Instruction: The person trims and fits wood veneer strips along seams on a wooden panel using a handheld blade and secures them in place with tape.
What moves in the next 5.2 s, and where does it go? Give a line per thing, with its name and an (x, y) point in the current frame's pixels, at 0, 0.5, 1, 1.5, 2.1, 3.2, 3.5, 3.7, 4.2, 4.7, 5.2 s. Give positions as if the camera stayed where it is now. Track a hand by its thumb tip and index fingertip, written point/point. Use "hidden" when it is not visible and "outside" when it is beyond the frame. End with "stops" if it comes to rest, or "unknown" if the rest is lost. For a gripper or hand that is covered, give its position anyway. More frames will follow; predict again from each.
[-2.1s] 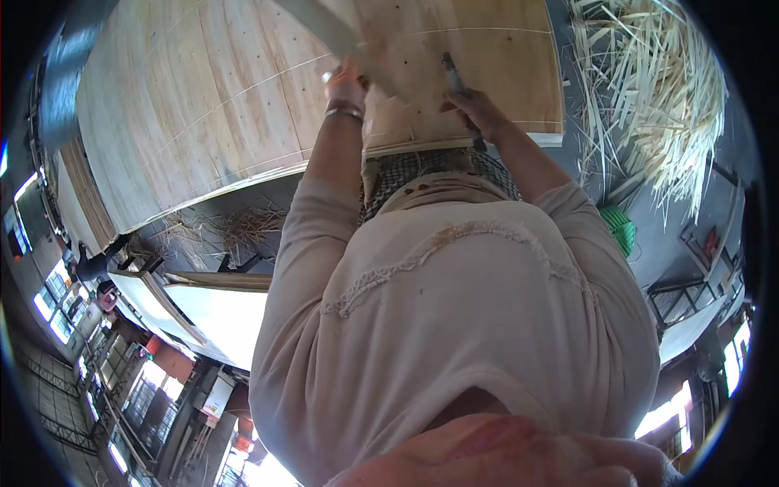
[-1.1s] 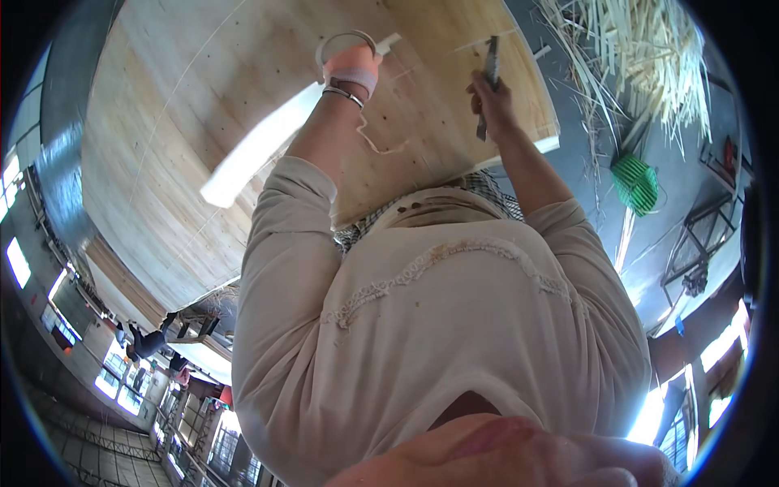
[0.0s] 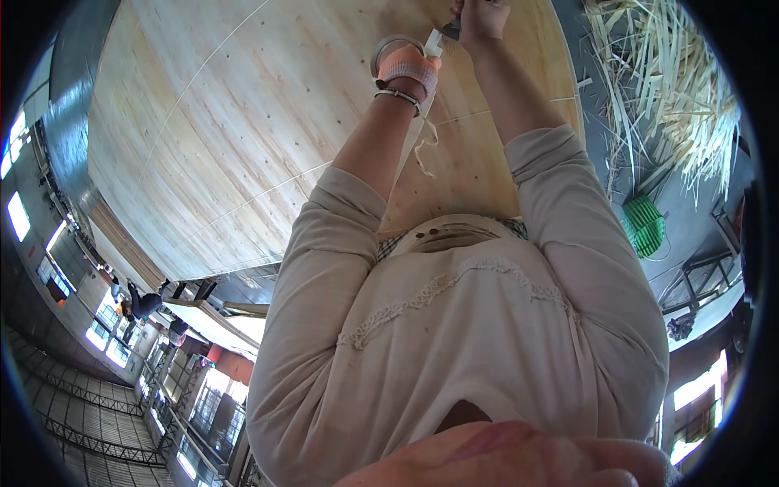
metal veneer knife: (455, 27) (458, 24) (462, 45) (450, 27) (451, 32) (478, 14) (491, 64) (496, 97) (503, 170) (504, 148) (449, 210)
roll of white tape: (397, 57) (387, 76) (414, 67) (408, 54) (417, 57) (401, 34) (396, 33) (379, 79) (346, 179) (415, 194) (400, 234)
long pale veneer strip: (414, 131) (285, 142) (287, 115) stops
left hand: (432, 60)/(417, 70) (419, 93)/(407, 82) (445, 88)/(442, 79) (439, 76)/(429, 59) (440, 80)/(441, 64) (422, 58)/(424, 57) (418, 36)/(415, 25) (432, 88)/(427, 81) (373, 186)/(355, 184) (435, 203)/(437, 187) (429, 243)/(424, 227)
right hand: outside outside (441, 64)/(449, 58) (432, 47)/(440, 33) (444, 56)/(445, 48) (462, 15)/(478, 17) (442, 23)/(462, 7) (445, 13)/outside (493, 182)/(514, 170) (493, 166)/(512, 152) (444, 230)/(449, 210)

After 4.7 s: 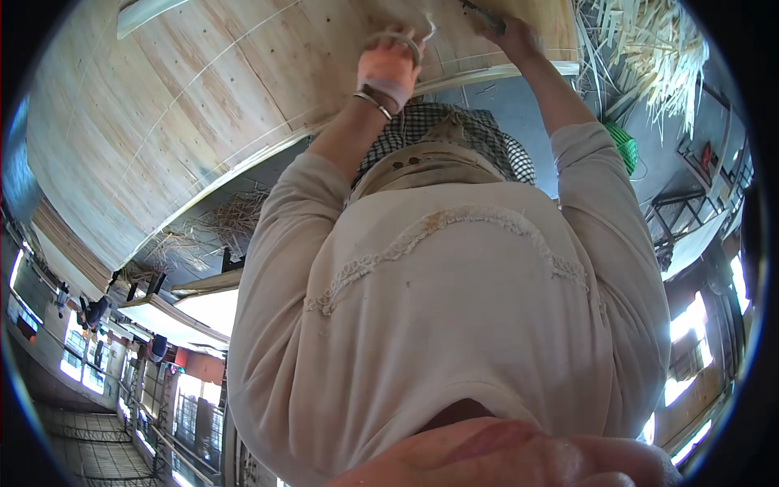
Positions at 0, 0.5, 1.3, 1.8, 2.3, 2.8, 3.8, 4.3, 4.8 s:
metal veneer knife: (489, 18) (434, 75) (414, 62) (452, 89) (427, 74) (405, 55) (481, 97) (495, 79) (442, 11)
roll of white tape: (392, 51) (374, 101) (376, 61) (385, 69) (371, 54) (368, 50) (382, 71) (398, 120) (248, 82)
left hand: (417, 62)/(420, 42) (414, 109)/(403, 95) (421, 74)/(390, 70) (438, 95)/(403, 82) (412, 55)/(402, 50) (407, 57)/(391, 57) (432, 87)/(408, 71) (422, 136)/(412, 137) (278, 66)/(259, 53)
right hand: (479, 34)/(497, 26) (430, 98)/(433, 78) (411, 85)/(418, 72) (449, 99)/(454, 88) (427, 95)/(436, 76) (401, 77)/(413, 58) (475, 112)/(482, 98) (482, 88)/(494, 78) (424, 26)/(441, 21)

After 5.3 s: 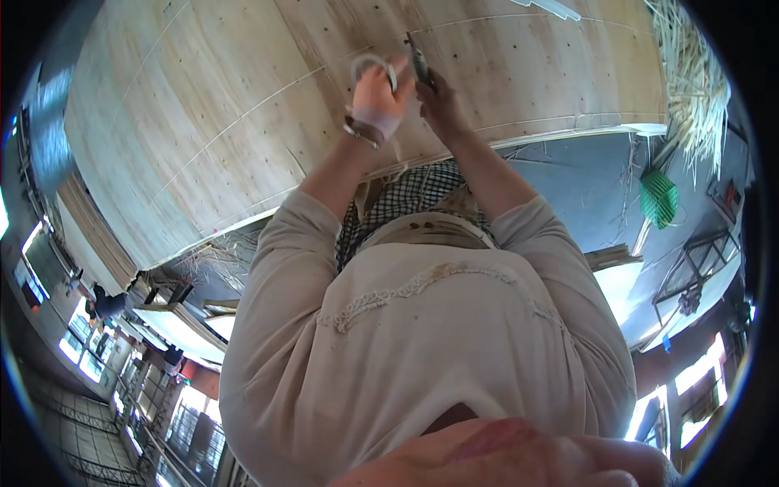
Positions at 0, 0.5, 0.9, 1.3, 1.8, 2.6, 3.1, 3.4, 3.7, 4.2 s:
metal veneer knife: (421, 67) (418, 36) (437, 101) (489, 117) (444, 53) (484, 74) (518, 125) (523, 125) (444, 124) (429, 96)
roll of white tape: (374, 73) (388, 37) (407, 100) (406, 103) (388, 57) (389, 60) (369, 85) (357, 101) (384, 150) (399, 97)
left hand: (411, 81)/(405, 60) (420, 48)/(414, 28) (439, 113)/(436, 88) (439, 116)/(430, 102) (418, 56)/(400, 62) (426, 67)/(412, 74) (468, 65)/(458, 71) (385, 97)/(387, 102) (408, 170)/(403, 160) (434, 101)/(415, 98)
right hand: (417, 84)/(420, 76) (416, 58)/(422, 48) (433, 122)/(441, 105) (479, 129)/(485, 124) (446, 18)/(450, 22) (470, 68)/(477, 69) (509, 120)/(502, 132) (516, 123)/(507, 134) (439, 139)/(444, 123) (429, 117)/(435, 104)

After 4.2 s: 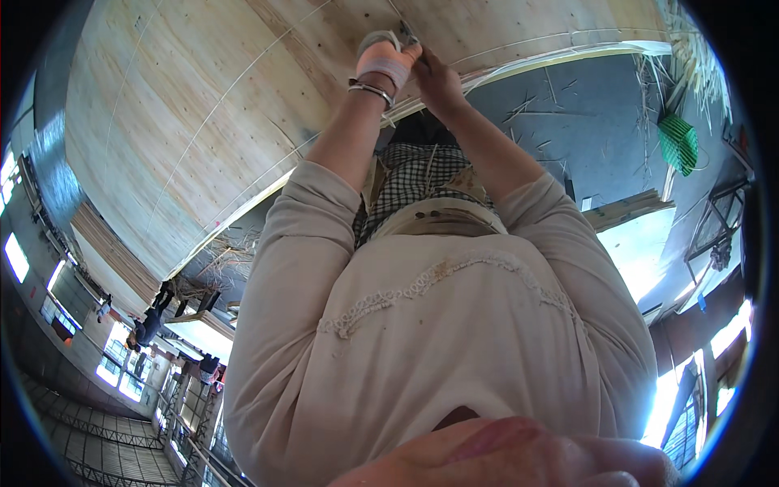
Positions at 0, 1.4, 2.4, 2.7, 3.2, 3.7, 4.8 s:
metal veneer knife: (410, 41) (464, 86) (439, 94) (494, 90) (513, 133) (518, 125) (301, 117)
roll of white tape: (379, 49) (408, 106) (400, 83) (395, 84) (421, 56) (404, 132) (283, 121)
left hand: (416, 45)/(398, 48) (443, 135)/(435, 101) (451, 106)/(415, 87) (445, 106)/(415, 84) (440, 72)/(432, 64) (423, 148)/(418, 144) (311, 118)/(301, 120)
right hand: (414, 63)/(419, 50) (461, 102)/(461, 93) (444, 114)/(446, 99) (489, 105)/(489, 96) (507, 148)/(507, 138) (501, 131)/(515, 121) (302, 134)/(313, 116)

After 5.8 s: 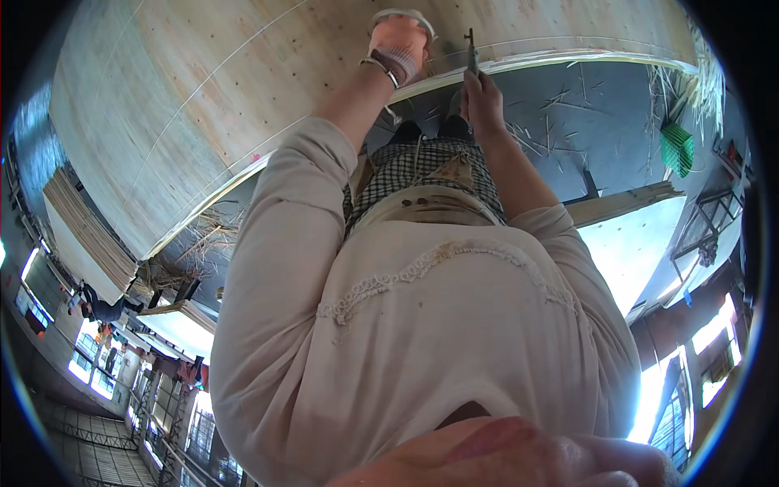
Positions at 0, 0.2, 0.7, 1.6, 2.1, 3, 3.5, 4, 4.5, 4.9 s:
metal veneer knife: (472, 62) (477, 68) (424, 22) (475, 43) (424, 64) (428, 79) (504, 64) (434, 31) (435, 39) (527, 95)
roll of white tape: (402, 27) (400, 14) (363, 65) (376, 27) (364, 63) (381, 57) (387, 65) (361, 75) (358, 71) (399, 62)
left hand: (426, 47)/(419, 32) (426, 38)/(418, 30) (412, 70)/(389, 60) (418, 34)/(396, 26) (396, 69)/(387, 70) (430, 74)/(397, 64) (429, 91)/(401, 71) (398, 81)/(385, 69) (393, 77)/(388, 67) (428, 72)/(425, 52)
right hand: (469, 71)/(465, 84) (471, 79)/(469, 92) outside (464, 49)/(467, 62) (418, 81)/(422, 66) (425, 92)/(434, 77) (493, 72)/(497, 74) outside/(454, 7) (413, 53)/(422, 66) (502, 102)/(507, 109)

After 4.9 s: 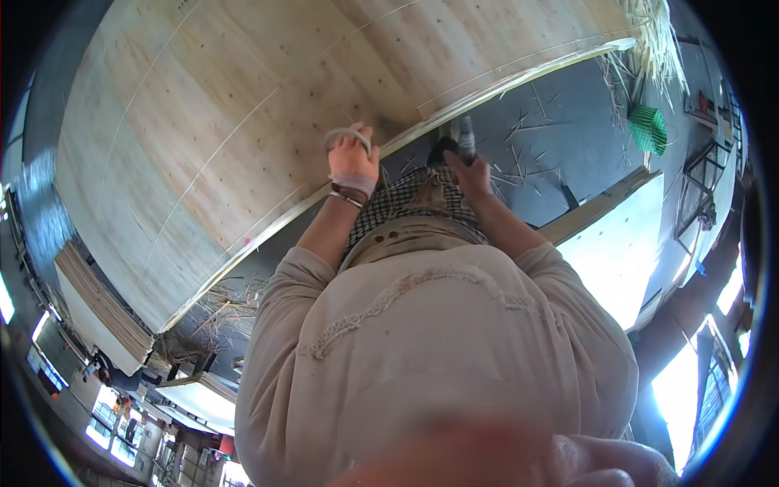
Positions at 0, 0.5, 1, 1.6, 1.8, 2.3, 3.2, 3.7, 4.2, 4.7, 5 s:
metal veneer knife: (466, 141) (547, 61) outside (473, 12) (433, 47) (424, 12) outside outside outside outside outside
roll of white tape: (347, 142) (442, 49) (418, 53) (414, 124) (380, 114) (253, 172) outside outside outside (245, 41) (250, 41)
long pale veneer strip: hidden outside outside outside outside (231, 84) (194, 38) stops
left hand: (373, 146)/(368, 129) (463, 64)/(462, 40) (447, 63)/(437, 45) (442, 133)/(432, 114) (407, 112)/(397, 102) (278, 147)/(263, 147) outside outside outside (268, 32)/(258, 21) (273, 31)/(262, 19)
right hand: (444, 155)/(452, 160) (528, 63)/(534, 74) outside (483, 26)/(478, 16) (436, 72)/(432, 65) (410, 21)/(432, 7) outside outside outside outside outside

